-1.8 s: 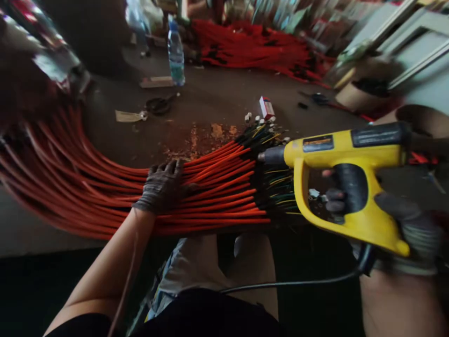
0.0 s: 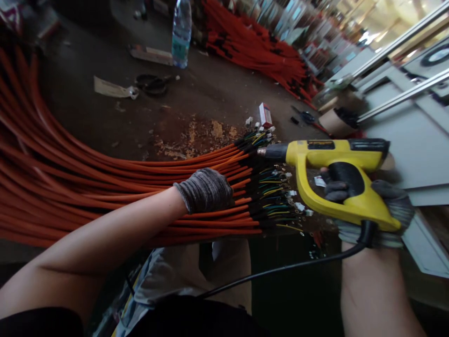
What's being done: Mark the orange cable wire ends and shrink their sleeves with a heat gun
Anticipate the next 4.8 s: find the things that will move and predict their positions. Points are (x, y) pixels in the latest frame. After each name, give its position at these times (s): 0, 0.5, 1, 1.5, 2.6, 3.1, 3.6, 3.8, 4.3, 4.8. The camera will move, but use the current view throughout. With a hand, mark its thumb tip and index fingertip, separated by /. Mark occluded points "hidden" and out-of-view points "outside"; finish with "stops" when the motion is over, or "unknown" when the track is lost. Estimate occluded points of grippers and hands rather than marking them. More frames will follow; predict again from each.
yellow heat gun: (335, 159) (334, 165) (334, 165) (326, 140) (353, 173) (356, 176) (330, 148) (321, 140) (304, 119) (320, 130)
bundle of orange cables: (144, 192) (142, 192) (141, 191) (142, 190) (151, 195) (138, 198) (131, 195) (133, 195) stops
left hand: (232, 199)/(219, 197) (248, 216)/(223, 209) (243, 214)/(222, 213) (215, 170)/(215, 168) (220, 166)/(214, 162) (221, 155)/(217, 152) (217, 154)/(217, 142) (217, 156)/(222, 149) (215, 157)/(214, 155) (215, 157)/(213, 156)
right hand: (367, 184)/(336, 164) (365, 195)/(333, 171) (362, 198)/(331, 174) (349, 172)/(329, 158) (362, 208)/(343, 189) (358, 218)/(342, 193) (336, 179)/(325, 164) (329, 171)/(317, 159) (313, 143)/(303, 133) (331, 158)/(324, 146)

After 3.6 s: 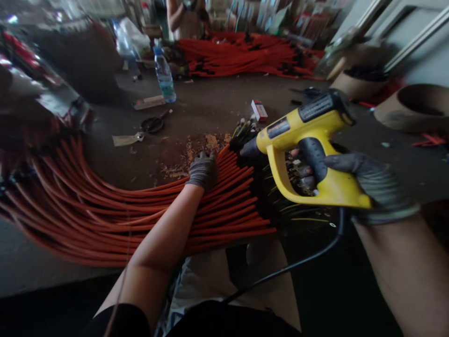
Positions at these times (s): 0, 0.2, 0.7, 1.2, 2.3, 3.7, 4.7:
yellow heat gun: (303, 131) (292, 126) (268, 113) (291, 117) (279, 105) (291, 105) (299, 110)
left hand: (215, 164)/(214, 153) (215, 166)/(220, 157) (212, 167)/(214, 165) (213, 167)/(213, 166) (214, 165)/(216, 164) (212, 166)/(214, 165) (212, 166)/(213, 167)
right hand: (318, 160)/(308, 147) (309, 154)/(298, 144) (284, 132)/(273, 125) (310, 140)/(302, 129) (290, 122)/(279, 113) (306, 124)/(294, 117) (315, 131)/(307, 122)

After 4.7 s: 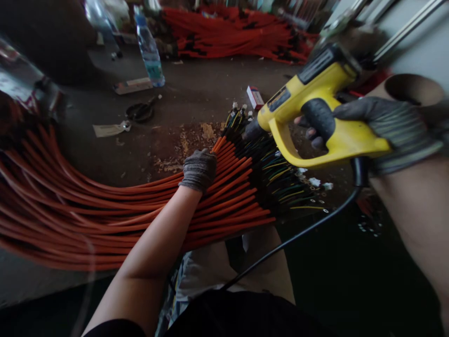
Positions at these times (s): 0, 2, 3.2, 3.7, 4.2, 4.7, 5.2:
yellow heat gun: (309, 95) (383, 215) hidden hidden hidden (436, 214) (434, 227)
bundle of orange cables: (147, 215) (176, 215) (147, 216) (151, 219) (154, 217) (152, 218) (159, 224)
left hand: (210, 158)/(211, 159) (257, 156)/(262, 146) (209, 193)/(191, 164) (208, 208)/(195, 182) (230, 203)/(231, 195) (228, 204)/(230, 195) (224, 227)/(225, 207)
right hand: (324, 119)/(317, 108) (381, 262)/(378, 232) unknown

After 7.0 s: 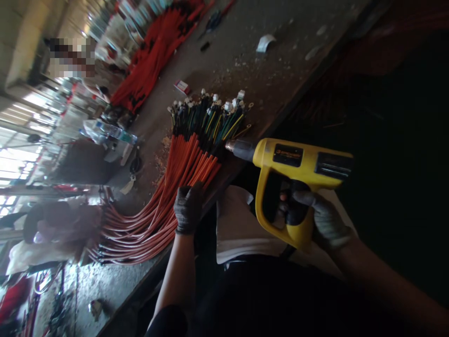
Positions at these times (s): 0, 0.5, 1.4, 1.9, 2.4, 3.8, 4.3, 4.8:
yellow heat gun: (293, 168) (316, 165) (287, 175) (289, 177) (286, 179) (293, 163) (294, 161) (288, 167)
bundle of orange cables: (161, 217) (161, 216) (170, 212) (186, 200) (179, 205) (181, 196) (178, 198) (177, 197)
left hand: (198, 190)/(198, 184) (198, 189)/(198, 184) (183, 159)/(187, 158) (237, 132)/(239, 125) (226, 119)/(226, 114) (230, 125)/(226, 120) (222, 122)/(230, 118) (228, 125)/(238, 117)
right hand: (294, 193)/(291, 191) (316, 195)/(310, 184) (275, 203)/(276, 200) (280, 212)/(281, 206) (284, 209)/(279, 203) (291, 190)/(286, 190) (290, 190)/(289, 188) (286, 196)/(284, 194)

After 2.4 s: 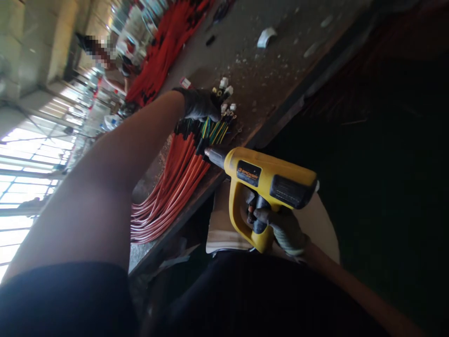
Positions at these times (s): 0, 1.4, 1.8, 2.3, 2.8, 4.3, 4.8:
yellow heat gun: (261, 183) (271, 168) (271, 166) (263, 171) (256, 149) (260, 162) (243, 168)
bundle of orange cables: (168, 198) (169, 191) (170, 192) (168, 191) hidden (155, 205) (155, 205)
left hand: (216, 120)/(215, 116) (217, 127)/(214, 122) (213, 123)/(221, 119) (217, 126)/(229, 118) unknown
right hand: (252, 211)/(254, 204) (264, 194)/(263, 193) (262, 194)/(265, 192) (255, 199)/(259, 196) (249, 183)/(257, 184) (258, 191)/(261, 185) (240, 194)/(247, 191)

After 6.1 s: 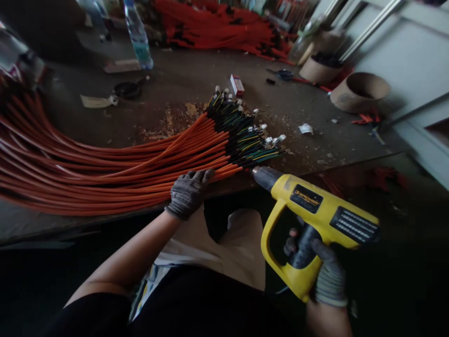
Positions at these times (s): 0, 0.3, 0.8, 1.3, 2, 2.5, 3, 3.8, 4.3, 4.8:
yellow heat gun: (316, 213) (326, 215) (323, 187) (303, 137) (294, 92) (274, 74) (266, 68) (195, 39) (176, 25) (209, 36)
bundle of orange cables: (137, 176) (137, 177) (135, 176) (133, 170) (143, 146) (144, 145) (151, 145) (162, 133) (162, 175) (174, 169)
left hand: (203, 182)/(211, 170) (205, 181)/(211, 170) (205, 183)/(211, 175) (205, 180)/(211, 168) (208, 162)/(204, 147) (192, 132)/(190, 126) (194, 130)/(194, 127) (195, 72)/(207, 72) (181, 80)/(187, 83) (210, 89)/(214, 98)
right hand: (309, 238)/(301, 224) (318, 241)/(309, 224) (323, 221)/(310, 202) (313, 167)/(299, 154) (305, 107)/(288, 110) (285, 94)/(277, 91) (275, 91)/(272, 84) (221, 48)/(217, 56) (212, 102)/(211, 104) (232, 109)/(226, 105)

